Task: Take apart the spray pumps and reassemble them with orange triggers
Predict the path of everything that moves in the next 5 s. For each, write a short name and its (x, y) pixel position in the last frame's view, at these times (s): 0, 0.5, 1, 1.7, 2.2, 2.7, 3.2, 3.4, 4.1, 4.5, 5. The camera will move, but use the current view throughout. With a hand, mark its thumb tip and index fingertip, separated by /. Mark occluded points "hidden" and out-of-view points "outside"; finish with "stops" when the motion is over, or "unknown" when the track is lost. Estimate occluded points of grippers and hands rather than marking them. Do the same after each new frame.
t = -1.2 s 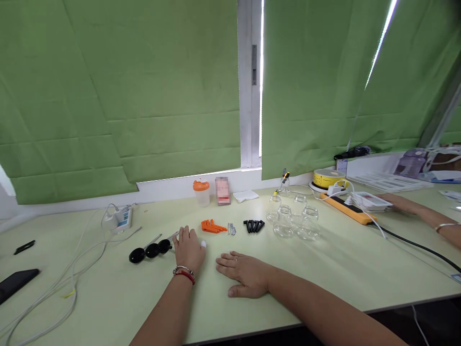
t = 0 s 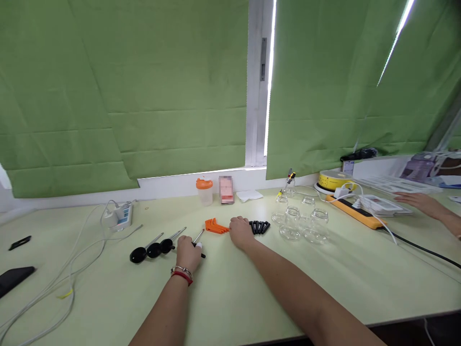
black spray pump head with dip tube: (194, 245) (196, 243) (198, 239) (207, 241) (217, 244) (217, 245) (231, 251) (229, 250) (231, 250) (233, 253) (228, 255)
orange trigger lever: (222, 228) (222, 228) (220, 227) (239, 219) (244, 231) (242, 236) (240, 243) (239, 247) (239, 243) (238, 245) (232, 245)
left hand: (198, 243)/(196, 243) (198, 241)/(199, 242) (206, 234)/(200, 232) (213, 242)/(212, 235) (222, 247)/(220, 239) (225, 247)/(222, 240) (239, 258)/(236, 241) (237, 255)/(236, 243) (238, 255)/(235, 242) (239, 255)/(236, 243) (221, 238)/(228, 239)
right hand: (234, 229)/(231, 231) (232, 230)/(230, 231) (229, 228)/(227, 230) (246, 228)/(245, 233) (253, 244)/(254, 249) (254, 248)/(253, 254) (251, 248)/(248, 253) (251, 249)/(252, 252) (247, 245)/(246, 247) (246, 244)/(247, 247) (245, 248)/(244, 252)

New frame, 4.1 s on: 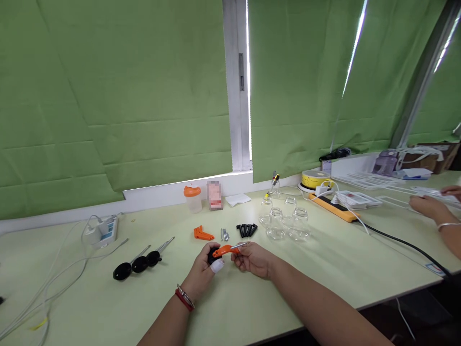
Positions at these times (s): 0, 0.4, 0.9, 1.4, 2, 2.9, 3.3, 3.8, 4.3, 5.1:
black spray pump head with dip tube: (213, 256) (215, 258) (210, 260) (199, 253) (199, 254) (200, 254) (211, 256) (224, 260) (224, 262) (222, 263)
orange trigger lever: (226, 249) (225, 251) (220, 252) (210, 246) (211, 247) (211, 247) (220, 248) (225, 251) (226, 254) (219, 256)
small metal spring: hidden hidden hidden (229, 236) (229, 244) hidden hidden (222, 243) (223, 243) hidden
left hand: (224, 260)/(221, 248) (225, 261)/(222, 249) (207, 245)/(215, 245) (198, 242)/(201, 245) (196, 242)/(201, 246) (198, 243)/(204, 246) (210, 245)/(217, 249) (220, 248)/(229, 252) (222, 249)/(230, 252) (221, 249)/(225, 255)
right hand: (234, 249)/(233, 252) (233, 249)/(234, 252) (232, 252)/(232, 257) (230, 241)/(228, 241) (231, 248)/(231, 252) (221, 279)/(219, 281) (213, 277)/(207, 277) (222, 236)/(221, 233) (224, 236)/(221, 233) (219, 246)/(216, 247)

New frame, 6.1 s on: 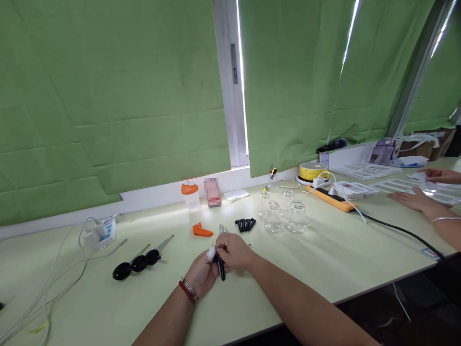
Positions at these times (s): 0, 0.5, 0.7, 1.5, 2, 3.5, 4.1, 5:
black spray pump head with dip tube: (219, 260) (216, 256) (216, 257) (203, 247) (200, 247) stops
orange trigger lever: (214, 252) (212, 252) (211, 250) (205, 239) (201, 239) (197, 241) stops
black plastic nozzle: (252, 224) (252, 224) (252, 224) (251, 223) hidden (219, 253) stops
left hand: (218, 245)/(224, 250) (210, 243)/(221, 243) (217, 249)/(224, 242) (210, 247)/(208, 238) (207, 245)/(204, 236) (210, 251)/(206, 240) stops
right hand: (220, 250)/(218, 256) (218, 258)/(210, 255) (219, 259)/(210, 258) (249, 226)/(250, 229) (256, 232)/(253, 229) (225, 254)/(221, 255) (221, 257)/(220, 257) (220, 256)/(220, 256)

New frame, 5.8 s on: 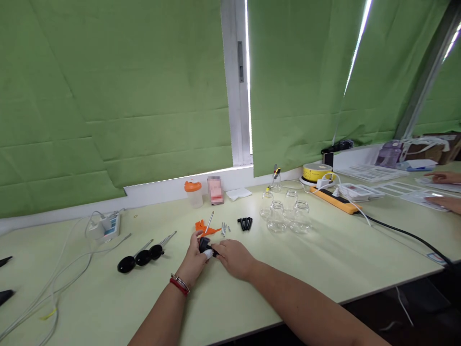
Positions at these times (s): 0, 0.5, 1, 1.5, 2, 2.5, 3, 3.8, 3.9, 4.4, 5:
black spray pump head with dip tube: (205, 245) (206, 236) (207, 234) (208, 235) (213, 242) (215, 245) (216, 247) (208, 244) (210, 243) (212, 252) (218, 253)
black plastic nozzle: (215, 253) (219, 248) (222, 255) (222, 257) (222, 259) (223, 261) (223, 262) (215, 250) (214, 248) (209, 241) (214, 241)
small metal pin: (229, 229) (229, 229) (229, 229) (229, 229) (229, 229) (229, 229) (229, 229) (229, 229) (229, 229) (229, 234) (228, 241)
left hand: (213, 250)/(205, 232) (219, 252)/(206, 229) (216, 259)/(205, 224) (219, 259)/(211, 225) (228, 271)/(213, 225) (227, 270)/(217, 229) (228, 270)/(218, 231) (219, 252)/(210, 230) (209, 239)/(208, 228) (210, 232)/(217, 240) (215, 231)/(223, 238)
right hand: (218, 256)/(211, 248) (223, 253)/(214, 252) (219, 256)/(216, 256) (217, 255)/(214, 255) (217, 254)/(217, 257) (216, 255)/(217, 258) (216, 256)/(214, 253) (236, 234)/(233, 232) (235, 235)/(231, 232) (234, 239)/(232, 241) (232, 243)/(231, 244)

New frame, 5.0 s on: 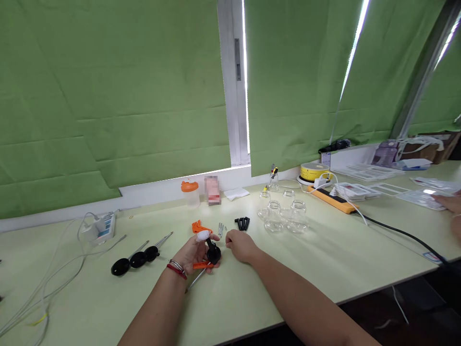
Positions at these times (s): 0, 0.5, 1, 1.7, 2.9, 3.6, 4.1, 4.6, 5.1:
right hand: (229, 244)/(228, 245) (218, 245)/(216, 244) (218, 250)/(218, 247) (216, 252)/(218, 246) (217, 256)/(218, 246) stops

